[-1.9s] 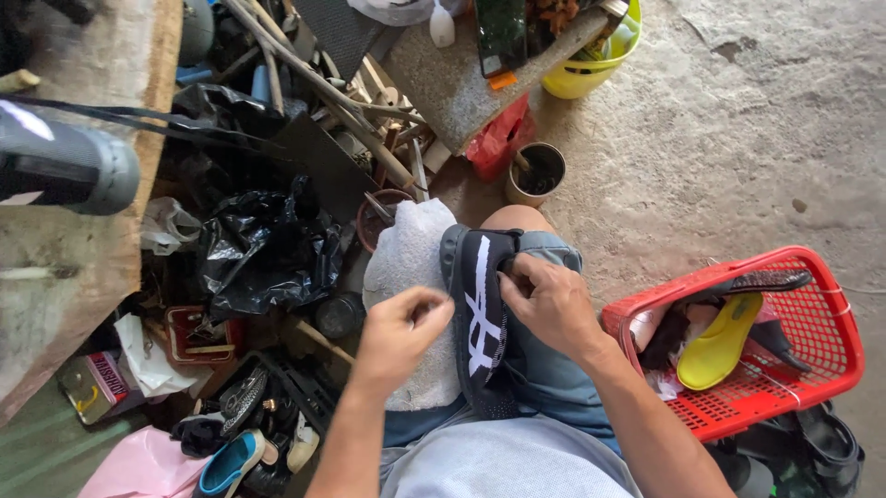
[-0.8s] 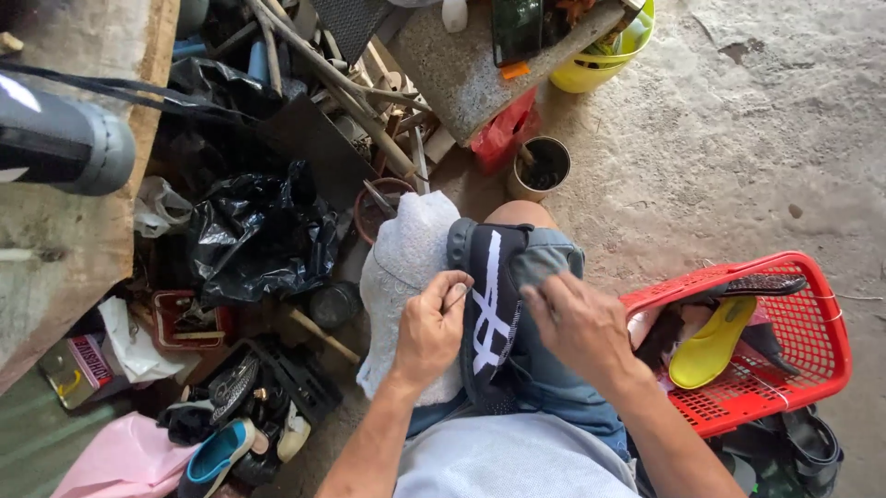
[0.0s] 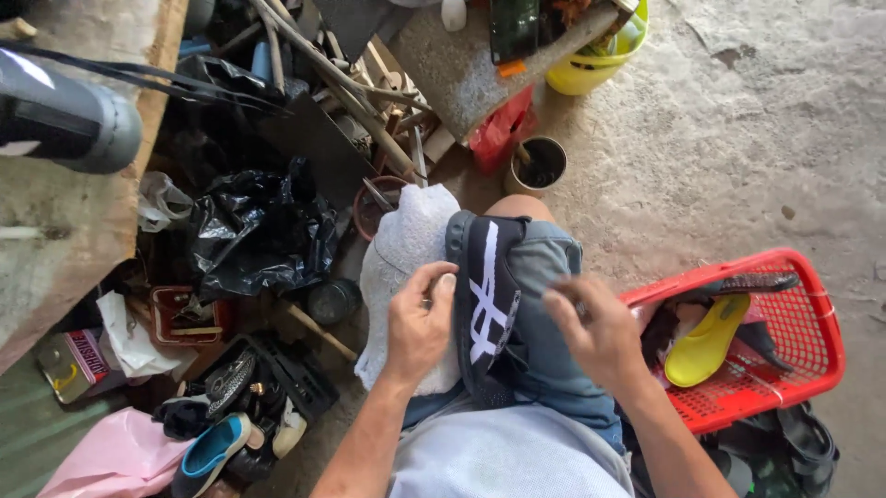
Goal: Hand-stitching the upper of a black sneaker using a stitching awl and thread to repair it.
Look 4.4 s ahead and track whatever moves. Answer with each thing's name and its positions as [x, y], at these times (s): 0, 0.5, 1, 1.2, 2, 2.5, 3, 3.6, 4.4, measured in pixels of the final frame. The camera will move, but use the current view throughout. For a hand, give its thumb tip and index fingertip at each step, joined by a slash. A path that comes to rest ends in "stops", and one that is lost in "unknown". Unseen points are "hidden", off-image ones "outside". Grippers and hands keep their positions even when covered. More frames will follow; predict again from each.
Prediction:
stitching awl: [426, 303] [404, 327] [448, 272] [448, 268] [444, 263] [443, 266] [424, 270] [428, 265] [435, 265]
left hand: [449, 282]/[457, 271] [411, 333]/[413, 294] [428, 304]/[447, 278] [427, 300]/[446, 274] [422, 301]/[440, 266] [420, 298]/[440, 270] [422, 275]/[454, 254] [427, 277]/[462, 251] [436, 273]/[428, 274]
right hand: [544, 298]/[552, 294] [463, 277]/[473, 282] [472, 275]/[475, 274] [470, 273]/[472, 271] [466, 269]/[481, 282] [467, 271]/[468, 271] [470, 269]/[476, 278] [467, 266]/[477, 279] [593, 259]/[591, 246]

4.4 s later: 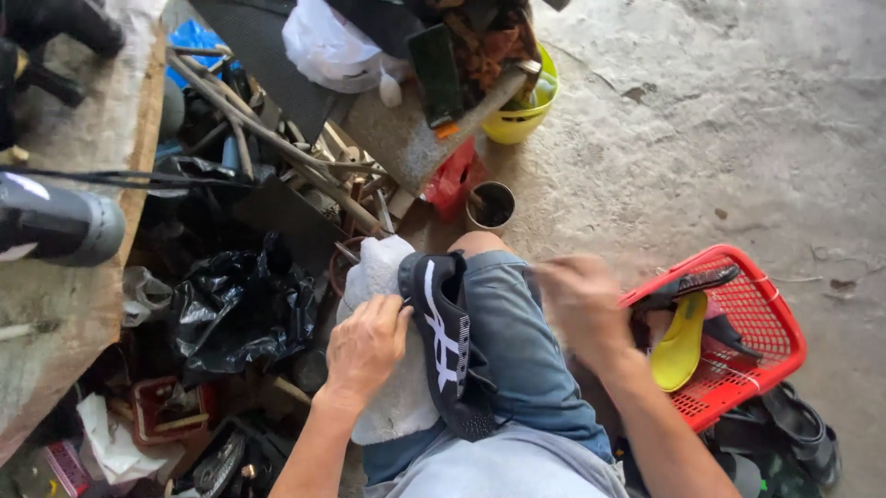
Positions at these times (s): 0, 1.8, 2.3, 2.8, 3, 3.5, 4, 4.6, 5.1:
black sneaker with white stripes: [444, 340] [420, 291] [428, 289] [440, 327] [447, 338] [444, 325] [446, 335] stops
stitching awl: [403, 306] hidden hidden hidden hidden [351, 333] [399, 327] [393, 339] [388, 349]
right hand: [541, 277]/[536, 267] [441, 298]/[435, 290] [459, 306]/[441, 296] [457, 305]/[446, 298] [455, 311]/[455, 307] [477, 283]/[477, 258] [426, 312]/[424, 253] [440, 295]/[447, 250] [467, 293]/[465, 289]

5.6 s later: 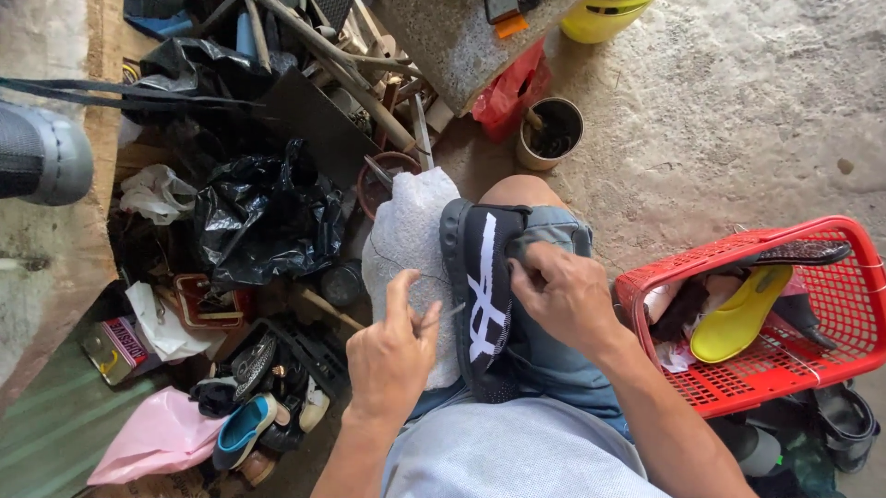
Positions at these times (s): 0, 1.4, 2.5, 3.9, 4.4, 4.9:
black sneaker with white stripes: [483, 297] [480, 300] [478, 278] [469, 292] [469, 285] [474, 272]
stitching awl: [440, 317] hidden [452, 309] [435, 276] [438, 272] [416, 282]
thin black thread: [401, 266] hidden [399, 293] [402, 278] stops
left hand: [438, 307]/[419, 276] [277, 389]/[276, 368] [461, 283]/[472, 276] [411, 315]/[428, 282] [417, 315]/[434, 270] [401, 287]/[444, 258]
right hand: [515, 263]/[534, 279] [548, 274]/[540, 273] [562, 289]/[585, 311] [457, 275]/[467, 281] [459, 278]/[488, 291] [460, 273]/[485, 283]

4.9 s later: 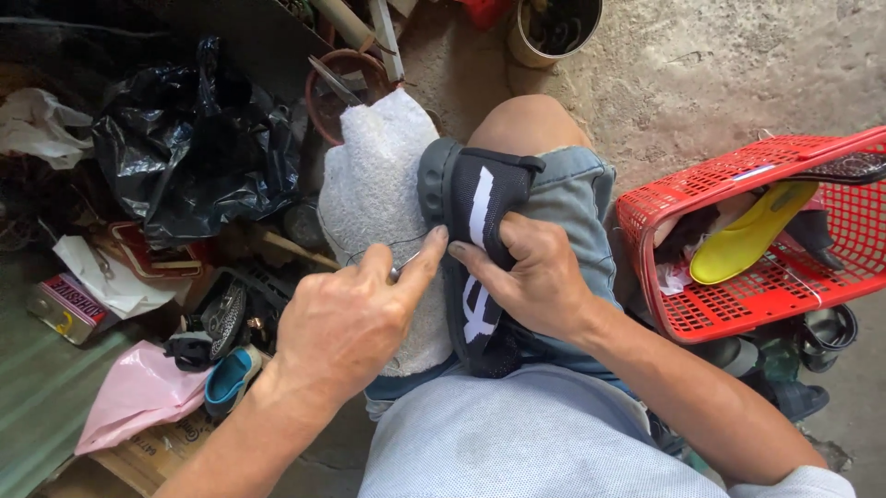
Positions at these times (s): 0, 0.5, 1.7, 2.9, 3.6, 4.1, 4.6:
black sneaker with white stripes: [479, 257] [478, 276] [475, 300] [468, 271] [480, 278] stops
stitching awl: [401, 268] [417, 251] [420, 250] [425, 231] [364, 260] [401, 273] [385, 300]
thin black thread: [388, 243] hidden hidden hidden [397, 226] [413, 225] [403, 234]
left hand: [383, 276]/[437, 233] [417, 268]/[454, 223] [414, 263]/[414, 259] [406, 248]/[421, 232] [402, 272]/[327, 287] [465, 285]/[390, 239] [410, 280]/[404, 271]
right hand: [458, 249]/[491, 261] [473, 248]/[471, 237] [561, 302]/[547, 295] [492, 221]/[474, 209] [502, 230]/[486, 207] [602, 214]/[621, 232] [511, 272]/[548, 192]

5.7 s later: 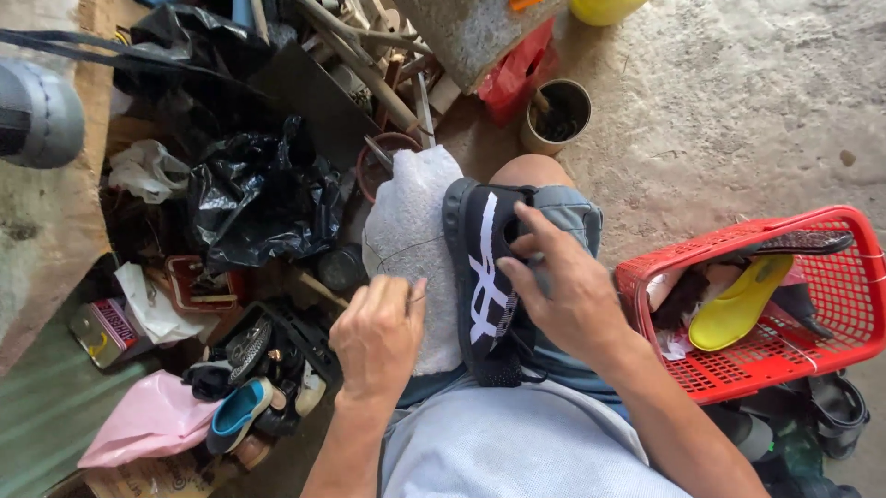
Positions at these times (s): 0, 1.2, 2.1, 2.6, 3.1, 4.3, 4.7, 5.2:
black sneaker with white stripes: [485, 279] [485, 280] [491, 270] [492, 272] [486, 289] [484, 310] [486, 309] [481, 298]
stitching awl: [414, 299] [403, 289] [450, 307] [465, 308] [420, 326] [443, 278] [447, 274] [443, 266]
thin black thread: [406, 252] [422, 268] [395, 290] [393, 294] [398, 286] [409, 268] stops
left hand: [424, 282]/[407, 300] [406, 279]/[397, 256] [449, 272]/[457, 257] [451, 275]/[465, 254] [427, 295]/[432, 284] [417, 315]/[439, 289] [417, 309]/[443, 283] [409, 291]/[437, 271]
right hand: [503, 268]/[520, 207] [514, 240]/[514, 241] [611, 256]/[603, 290] [567, 309]/[570, 333] [476, 290]/[494, 252] [476, 280]/[486, 293] [482, 280]/[482, 286] [482, 276]/[476, 277]

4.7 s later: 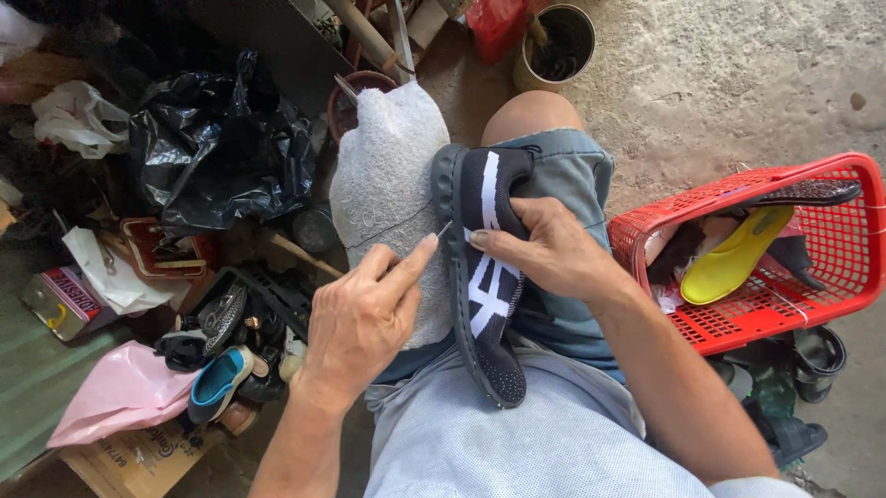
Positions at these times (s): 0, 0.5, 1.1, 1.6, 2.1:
black sneaker with white stripes: [483, 270] [479, 256] [476, 250] stops
stitching awl: [440, 232] [435, 223] [436, 218] [407, 239] [414, 228]
left hand: [406, 274]/[436, 242] [397, 253]/[429, 229] [400, 250]/[432, 221] [406, 249]/[442, 218] [414, 240]/[444, 213]
right hand: [480, 238]/[480, 245] [479, 233]/[472, 234] [480, 229]/[469, 228] [476, 232]/[474, 237] [472, 228]/[480, 243]

